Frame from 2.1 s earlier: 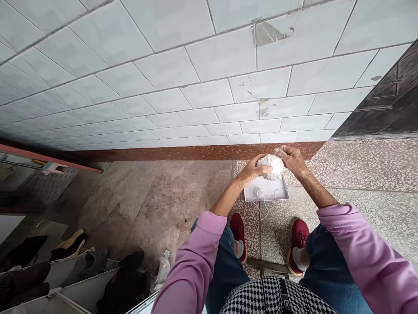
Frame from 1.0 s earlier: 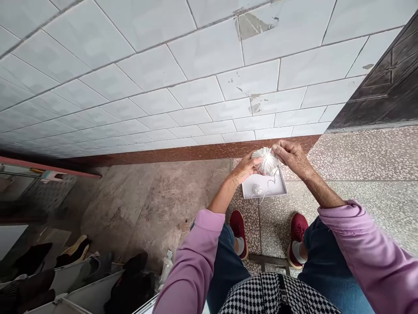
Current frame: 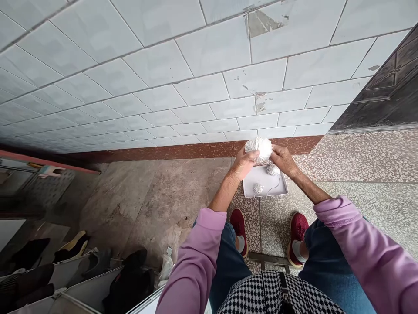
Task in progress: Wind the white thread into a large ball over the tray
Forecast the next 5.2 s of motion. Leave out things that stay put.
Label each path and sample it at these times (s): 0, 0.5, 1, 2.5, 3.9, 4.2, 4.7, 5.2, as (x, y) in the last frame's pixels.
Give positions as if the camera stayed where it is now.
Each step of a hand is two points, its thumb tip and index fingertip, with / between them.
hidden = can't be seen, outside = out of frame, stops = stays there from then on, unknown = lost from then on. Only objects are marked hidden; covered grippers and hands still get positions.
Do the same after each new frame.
large white thread ball: (260, 149) (258, 147) (261, 153) (270, 160) (272, 169) (267, 156) (253, 150) (268, 165)
left hand: (261, 151)/(259, 143) (255, 145)/(253, 144) (265, 153)/(258, 145) (273, 160)/(272, 153) (271, 171)/(276, 161) (262, 156)/(268, 149) (260, 153)/(252, 141) (271, 167)/(270, 157)
right hand: (265, 151)/(272, 157) (261, 157)/(267, 163) (274, 149)/(278, 159) (273, 144)/(280, 151) (272, 150)/(281, 157) (270, 153)/(279, 160) (263, 161)/(271, 169) (272, 147)/(283, 158)

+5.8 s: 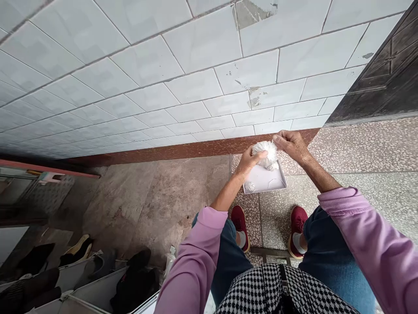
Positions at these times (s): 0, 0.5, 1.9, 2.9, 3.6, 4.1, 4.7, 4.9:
large white thread ball: (265, 154) (250, 143) (263, 155) (249, 143) (250, 148) (256, 151) (264, 155) (266, 158)
left hand: (269, 152)/(264, 147) (241, 137)/(247, 137) (265, 150)/(262, 145) (243, 137)/(248, 137) (257, 147)/(245, 140) unknown
right hand: (272, 137)/(279, 145) (258, 152)/(261, 159) (262, 143)/(272, 151) (257, 150)/(262, 155) (256, 156)/(262, 164) (262, 146)/(272, 155) (272, 140)/(282, 146) (271, 137)/(281, 143)

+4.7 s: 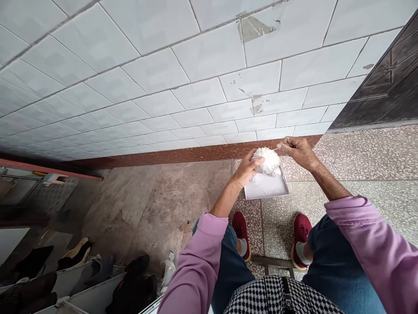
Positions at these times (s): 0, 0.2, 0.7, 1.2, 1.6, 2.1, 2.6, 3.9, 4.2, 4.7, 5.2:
large white thread ball: (267, 161) (269, 164) (269, 163) (273, 169) (268, 160) (252, 153) (269, 165) hidden (266, 161) (269, 160) (268, 157)
left hand: (265, 159)/(264, 151) (268, 162)/(268, 155) (270, 162)/(267, 154) (274, 165)/(272, 161) (263, 156)/(266, 151) (261, 156)/(247, 144) (270, 164)/(269, 154) unknown
right hand: (275, 146)/(285, 152) (274, 143)/(284, 149) (281, 139)/(287, 146) (289, 132)/(295, 140) (269, 150)/(276, 155) (258, 168)/(265, 176) (273, 147)/(283, 157) (258, 164)/(264, 173) (274, 150)/(285, 160) (272, 146)/(279, 155) (272, 144)/(277, 152)

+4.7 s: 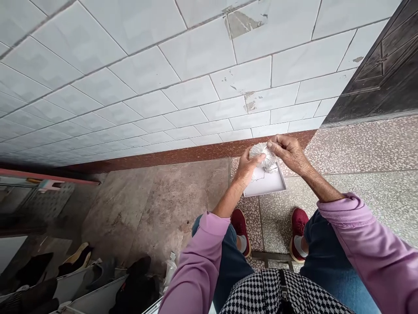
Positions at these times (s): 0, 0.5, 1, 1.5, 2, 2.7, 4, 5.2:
large white thread ball: (263, 156) (261, 154) (251, 146) (248, 148) (246, 151) (261, 156) (260, 161) (250, 153)
left hand: (265, 153)/(260, 147) (253, 151)/(262, 144) (242, 144)/(246, 142) (245, 142)/(243, 142) (249, 148)/(242, 142) (263, 153)/(258, 147) (261, 157)/(258, 150) (248, 147)/(249, 144)
right hand: (265, 142)/(272, 151) (266, 141)/(271, 148) (258, 153)/(261, 159) (250, 159)/(252, 168) (256, 154)/(263, 163) (262, 142)/(272, 150) (261, 147)/(271, 154) unknown

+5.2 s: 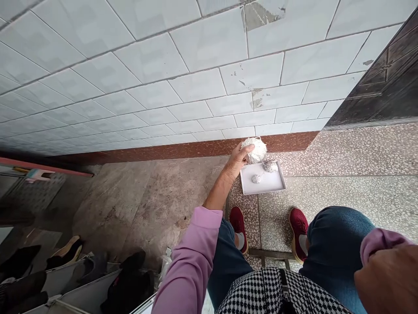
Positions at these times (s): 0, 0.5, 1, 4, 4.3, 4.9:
left hand: (253, 144)/(253, 142) (252, 145)/(253, 141) (250, 142)/(255, 141) (238, 139)/(249, 138) (244, 142)/(256, 140) (253, 139)/(255, 138)

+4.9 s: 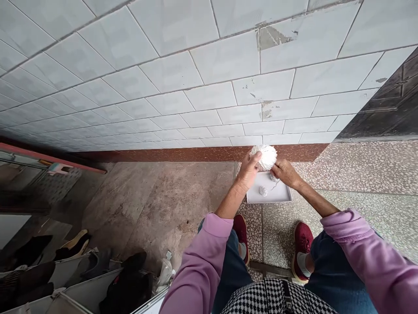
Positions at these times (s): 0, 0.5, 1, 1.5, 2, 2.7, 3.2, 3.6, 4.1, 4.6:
large white thread ball: (265, 158) (264, 164) (266, 160) (262, 157) (258, 155) (256, 157) (274, 167) (277, 169) (269, 164) (256, 156)
left hand: (261, 151)/(263, 148) (272, 162)/(264, 153) (259, 155)/(268, 150) unknown
right hand: (266, 166)/(273, 175) (276, 156)/(280, 165) (281, 153)/(284, 158) (275, 164)/(272, 156) (262, 171)/(263, 168) (258, 171)/(260, 178) (279, 150)/(287, 159) (277, 153)/(285, 158) (269, 158)/(276, 163) (261, 172)/(262, 179)

